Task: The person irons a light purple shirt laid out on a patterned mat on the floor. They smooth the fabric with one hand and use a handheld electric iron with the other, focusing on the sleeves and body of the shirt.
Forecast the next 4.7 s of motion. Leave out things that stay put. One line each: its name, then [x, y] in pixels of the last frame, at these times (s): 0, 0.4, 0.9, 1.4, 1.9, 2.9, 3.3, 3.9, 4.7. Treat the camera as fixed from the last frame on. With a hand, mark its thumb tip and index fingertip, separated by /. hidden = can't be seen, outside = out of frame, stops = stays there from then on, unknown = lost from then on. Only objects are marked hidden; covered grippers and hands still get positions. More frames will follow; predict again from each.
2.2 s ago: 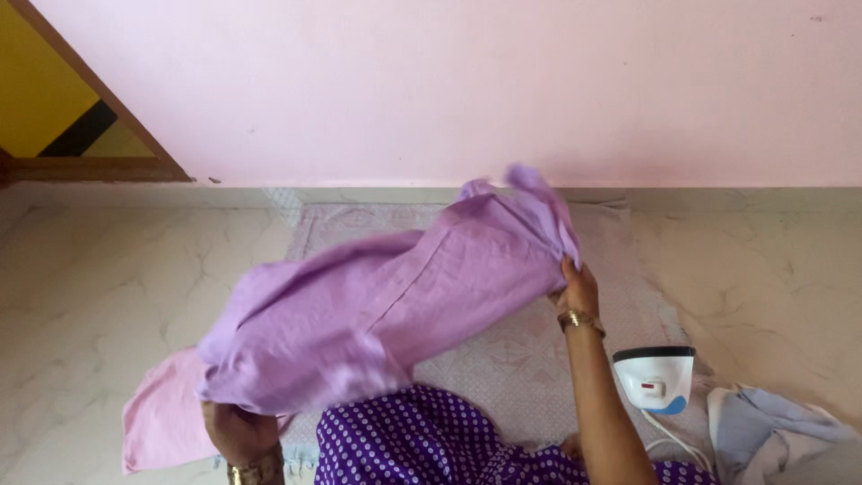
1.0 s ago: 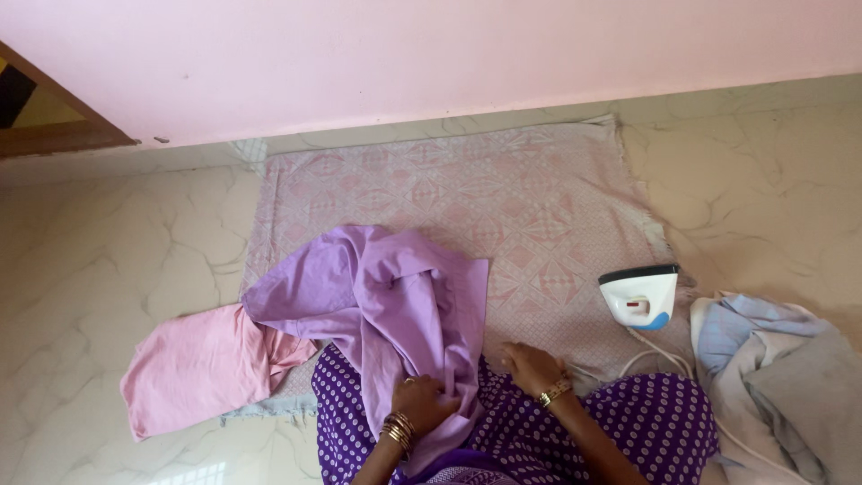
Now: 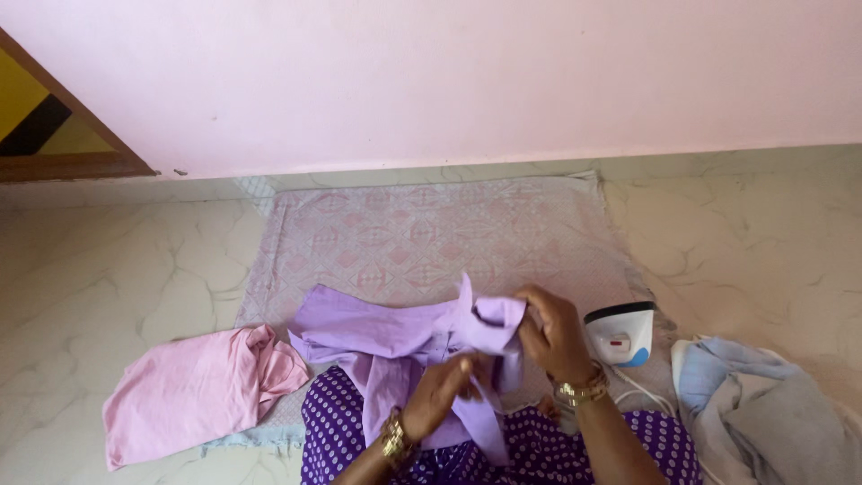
light purple shirt: [418, 350] [443, 353] [491, 330] [470, 264] [462, 324] [440, 259] [429, 316] [436, 291] [419, 303]
left hand: [458, 362]/[483, 373] [466, 283]/[468, 274] [497, 245]/[506, 246] [360, 139]/[369, 141] [485, 233]/[501, 221] [269, 250]/[273, 228] [275, 265]/[282, 252] [281, 281]/[291, 289] [311, 318]/[306, 324]
right hand: [515, 308]/[513, 303] [507, 375]/[509, 366] [533, 288]/[524, 275] [560, 329]/[550, 301] [497, 298]/[498, 268] [445, 107]/[452, 89] [425, 423]/[427, 374] [600, 228]/[605, 225] [471, 350]/[475, 352]

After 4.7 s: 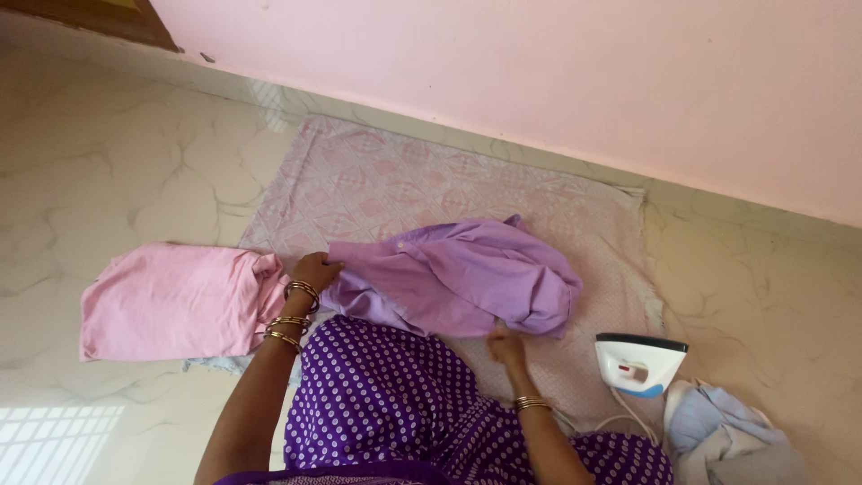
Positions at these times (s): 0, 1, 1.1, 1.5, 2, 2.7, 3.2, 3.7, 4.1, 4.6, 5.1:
light purple shirt: [451, 276] [503, 272] [538, 259] [487, 217] [490, 66] [435, 233] [437, 246] [438, 242] [435, 246] [429, 246] [425, 245]
left hand: [341, 264]/[333, 267] [324, 123]/[306, 110] [289, 105]/[254, 86] [291, 26]/[290, 17] outside [409, 340]/[409, 341] [412, 366]/[412, 366] [416, 371]/[414, 373] [416, 369]/[420, 368] [451, 360]/[453, 344] [452, 350]/[459, 336]
right hand: [489, 334]/[491, 337] [856, 304]/outside outside outside [819, 45]/[835, 48] [581, 310]/[583, 309] [576, 334]/[576, 335] [555, 297]/[560, 299] [568, 299]/[571, 294] [572, 362]/[576, 360] [621, 359]/[648, 359]

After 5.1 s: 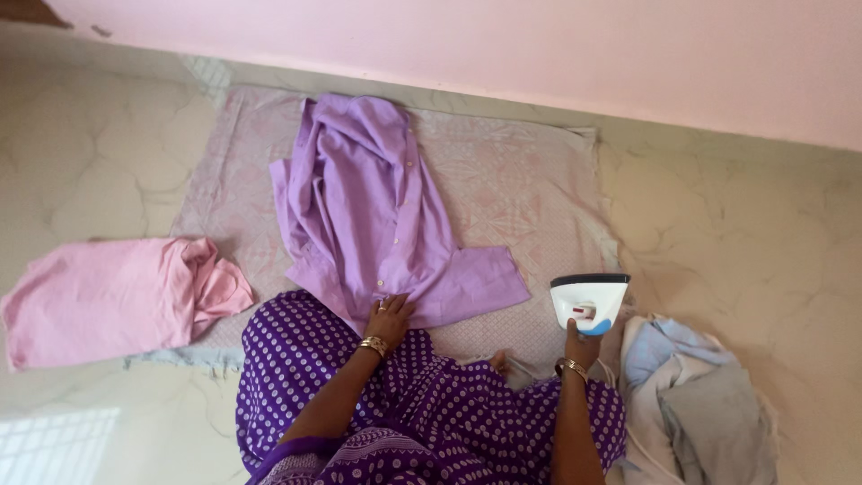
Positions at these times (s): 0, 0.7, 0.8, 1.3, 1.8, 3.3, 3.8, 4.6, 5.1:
white and blue electric iron: [589, 303] [477, 283] [470, 286] [458, 290] [476, 269] [522, 302] [493, 281] [505, 271] [512, 271]
left hand: [407, 319]/[414, 304] [415, 323]/[424, 312] [416, 323]/[425, 311] [434, 317]/[442, 299] [427, 307]/[429, 285] stops
right hand: [568, 307]/[594, 305] [502, 278]/[518, 277] [492, 276]/[511, 275] [476, 282]/[502, 262] [498, 271]/[522, 250] [544, 309]/[572, 287] [517, 283]/[543, 262] [528, 272]/[555, 252] [535, 272]/[561, 252]

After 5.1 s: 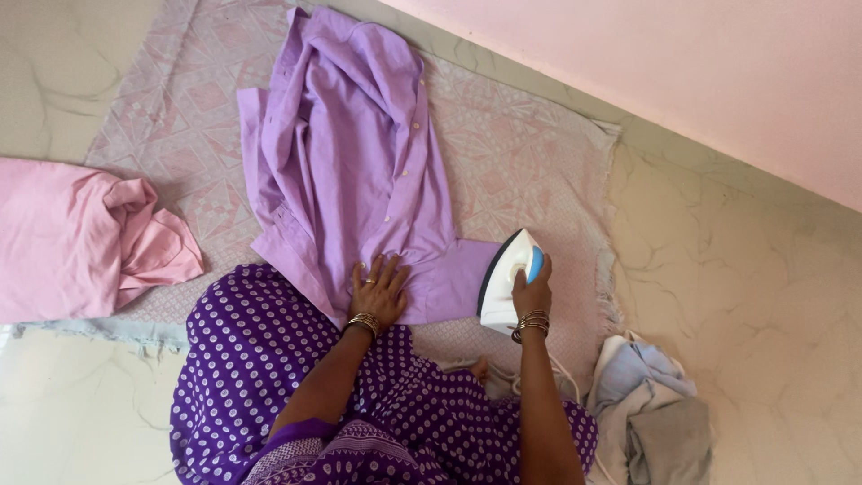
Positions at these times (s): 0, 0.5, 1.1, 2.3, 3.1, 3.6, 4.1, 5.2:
white and blue electric iron: [510, 279] [514, 304] [458, 288] [484, 235] [513, 257] [526, 297] [524, 303] [494, 305]
right hand: [520, 272]/[550, 255] [524, 297]/[555, 280] [465, 283]/[496, 263] [490, 225]/[516, 202] [517, 253]/[535, 225] [529, 296]/[546, 268] [528, 303]/[543, 273] [498, 306]/[504, 274]

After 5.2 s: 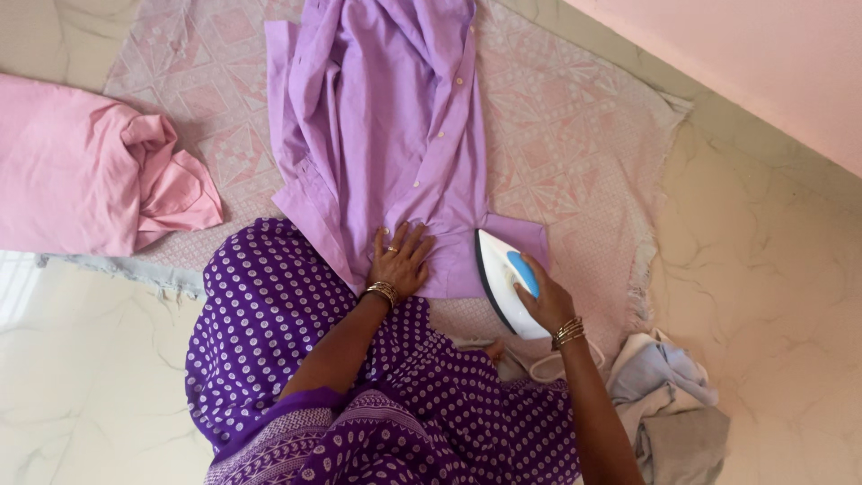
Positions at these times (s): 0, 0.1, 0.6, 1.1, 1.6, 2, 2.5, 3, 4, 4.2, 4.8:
white and blue electric iron: [510, 283] [513, 276] [502, 306] [490, 307] [501, 292] [500, 267] [529, 247] [533, 280] [485, 277] [496, 256] [502, 252]
right hand: [515, 284]/[526, 252] [517, 277]/[529, 246] [508, 318]/[510, 285] [502, 326]/[489, 296] [505, 299]/[512, 265] [504, 264]/[527, 237] [538, 239]/[568, 216] [539, 278]/[559, 251] [493, 269]/[524, 250] [509, 242]/[542, 226] [516, 234]/[552, 223]

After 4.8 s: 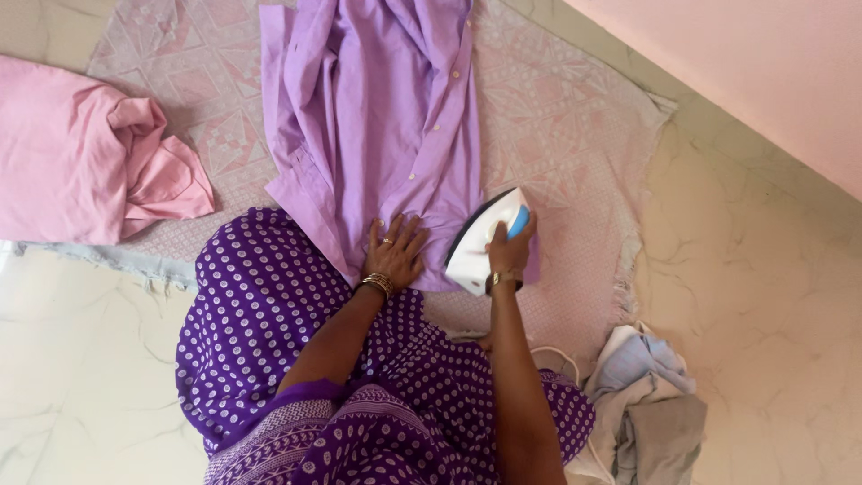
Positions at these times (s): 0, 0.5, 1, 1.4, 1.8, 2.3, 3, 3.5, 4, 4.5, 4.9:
light purple shirt: [379, 125] [379, 125] [380, 124] [382, 120] [381, 124] [376, 123] [372, 137] [374, 132] [372, 115] [371, 103] [366, 108]
white and blue electric iron: [488, 241] [481, 250] [523, 241] [532, 274] [537, 266] [525, 244] [487, 277] [476, 275] [469, 249] [492, 203] [507, 223]
left hand: [420, 257]/[426, 230] [421, 256]/[427, 229] [422, 256]/[427, 228] [420, 255]/[427, 228] [421, 254]/[427, 228] [419, 253]/[425, 225] [415, 300]/[429, 277] [413, 306]/[429, 277] [410, 293]/[423, 275] [411, 289]/[425, 268] [406, 291]/[422, 267]
right hand: [502, 223]/[536, 213] [494, 238]/[526, 224] [539, 227]/[569, 212] [546, 267]/[574, 250] [547, 260]/[575, 242] [535, 232]/[560, 214] [498, 265]/[525, 245] [491, 259]/[519, 244] [487, 233]/[516, 223] [508, 186]/[537, 173] [516, 209]/[540, 189]

